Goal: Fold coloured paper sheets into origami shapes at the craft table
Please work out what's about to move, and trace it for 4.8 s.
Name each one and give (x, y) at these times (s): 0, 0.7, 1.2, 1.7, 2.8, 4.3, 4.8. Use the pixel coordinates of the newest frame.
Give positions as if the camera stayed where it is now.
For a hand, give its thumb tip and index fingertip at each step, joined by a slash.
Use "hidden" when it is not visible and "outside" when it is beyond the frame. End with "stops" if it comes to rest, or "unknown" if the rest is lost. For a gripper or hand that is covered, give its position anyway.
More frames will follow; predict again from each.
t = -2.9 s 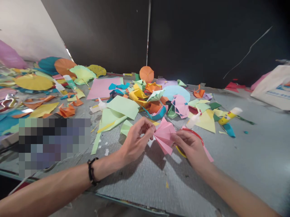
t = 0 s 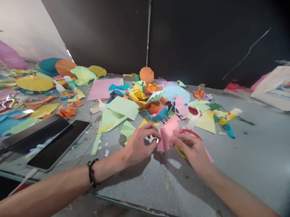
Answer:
pleated pink paper fan: (168, 133) (167, 143) (167, 143) (169, 141) (169, 145) (170, 141) (168, 141)
left hand: (156, 139)/(162, 142) (173, 169)/(163, 156) (163, 159)/(162, 154) (164, 160)/(165, 157) (166, 154)/(166, 155) (166, 143)/(165, 147) (167, 141)/(163, 143)
right hand: (171, 138)/(170, 142) (167, 148)/(168, 151) (168, 149)/(167, 149) (167, 151)/(169, 150) (168, 149)/(171, 150) (169, 144)/(166, 143) (168, 143)/(168, 143)

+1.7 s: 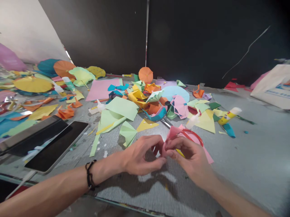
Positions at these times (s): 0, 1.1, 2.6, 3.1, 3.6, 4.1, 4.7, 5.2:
pleated pink paper fan: (168, 142) (168, 145) (169, 142) (167, 142) (166, 138) (166, 137) (167, 133) (163, 136)
left hand: (163, 161)/(164, 157) (165, 154)/(165, 156) (165, 143)/(164, 148) (166, 142)/(162, 144) (162, 133)/(156, 138) (164, 135)/(158, 141) (160, 136)/(162, 140) (155, 132)/(161, 135)
right hand: (166, 151)/(168, 150) (167, 150)/(170, 151) (168, 144)/(165, 143) (167, 143)/(167, 144) (172, 138)/(173, 141) (173, 136)/(173, 140) (173, 138)/(174, 139) (174, 141)/(171, 137)

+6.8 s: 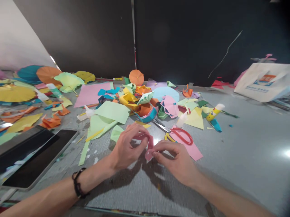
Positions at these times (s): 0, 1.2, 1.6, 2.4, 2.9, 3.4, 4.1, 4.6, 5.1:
pleated pink paper fan: (149, 145) (156, 140) (157, 142) (159, 140) (156, 153) (156, 146) (156, 145) (156, 150) (157, 150)
left hand: (146, 137)/(150, 136) (153, 151)/(160, 154) (152, 153)/(158, 157) (155, 160)/(161, 159) (152, 144)/(158, 148) (154, 145)/(155, 139) (154, 143)/(151, 147) unknown
right hand: (151, 152)/(149, 158) (157, 154)/(156, 152) (158, 157)/(157, 155) (155, 157)/(157, 157) (162, 149)/(158, 144) (159, 141)/(164, 149) (156, 145)/(153, 145) (156, 145)/(157, 141) (156, 144)/(161, 140)

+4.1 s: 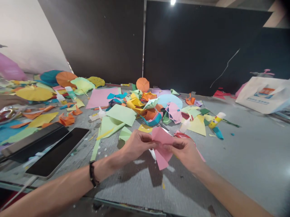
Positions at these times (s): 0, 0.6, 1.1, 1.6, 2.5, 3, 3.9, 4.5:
pleated pink paper fan: (162, 146) (163, 150) (163, 151) (165, 149) (159, 143) (157, 131) (153, 127) (162, 144)
scissors with red and yellow handles: (174, 137) (174, 137) (174, 137) (174, 137) (174, 137) (173, 139) (167, 154) (167, 154)
folded pink paper sheet: (198, 153) (198, 153) (198, 153) (198, 153) hidden hidden (188, 156) (183, 145)
right hand: (162, 145)/(160, 146) (162, 146)/(163, 142) (163, 145)/(167, 142) (166, 138)/(167, 147) (169, 137)/(165, 140) (183, 162)/(182, 166) (204, 164)/(193, 159) (196, 150)/(193, 150)

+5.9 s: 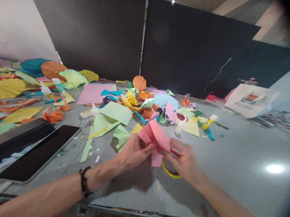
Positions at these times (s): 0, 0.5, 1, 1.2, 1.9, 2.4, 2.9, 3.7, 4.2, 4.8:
pleated pink paper fan: (156, 155) (161, 160) (161, 153) (159, 148) (159, 148) (164, 158) (171, 160) (159, 159) (158, 158) (156, 155)
folded pink paper sheet: (155, 135) (163, 131) (159, 130) (159, 125) (160, 124) (165, 129) (181, 134) (211, 146) stops
blue paper strip: (142, 119) (142, 119) (142, 119) (142, 119) (142, 119) (142, 119) (142, 119) (145, 116) (136, 116) (127, 128)
left hand: (158, 144)/(151, 149) (160, 144)/(154, 152) (156, 138)/(150, 152) (153, 132)/(148, 146) (152, 131)/(149, 140) (158, 139)/(152, 153) (167, 179)/(174, 164) (156, 157)/(156, 154) (154, 156)/(156, 154) (153, 148)/(156, 150)
right hand: (160, 150)/(165, 156) (171, 139)/(186, 120) (166, 151)/(160, 137) (175, 137)/(170, 136) (172, 141)/(177, 145) (177, 143)/(166, 138) (193, 159)/(186, 140) (162, 119)/(153, 117) (158, 117)/(156, 123) (155, 118)/(152, 120)

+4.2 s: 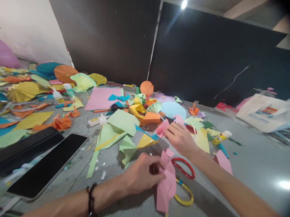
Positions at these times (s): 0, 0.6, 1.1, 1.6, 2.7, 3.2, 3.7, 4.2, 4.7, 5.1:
pleated pink paper fan: (166, 180) (165, 177) (166, 177) (168, 176) (181, 189) (183, 206) (179, 183) (172, 172) (172, 166) (176, 185)
scissors with red and yellow handles: (174, 169) (174, 169) (174, 169) (174, 169) (174, 169) (169, 166) (182, 171) stops
blue paper strip: (146, 133) (135, 143) stops
small crumpled pink paper scrap: (162, 127) (159, 127) (158, 129) (157, 137) stops
left hand: (163, 178)/(164, 175) (161, 168)/(164, 171) (160, 168)/(163, 173) (161, 172)/(166, 169) (178, 191)/(169, 198) (181, 204)/(165, 210) (175, 179)/(160, 197) (167, 168)/(159, 176) (172, 176)/(166, 179) (181, 198)/(170, 196)
right hand: (167, 133)/(164, 137) (163, 132)/(160, 134) (166, 138)/(157, 135) (168, 139)/(159, 133) (179, 175)/(183, 177) (169, 180)/(171, 177) (177, 179)/(179, 183) (177, 172)/(180, 184) (177, 167)/(183, 183) (173, 188)/(178, 194)

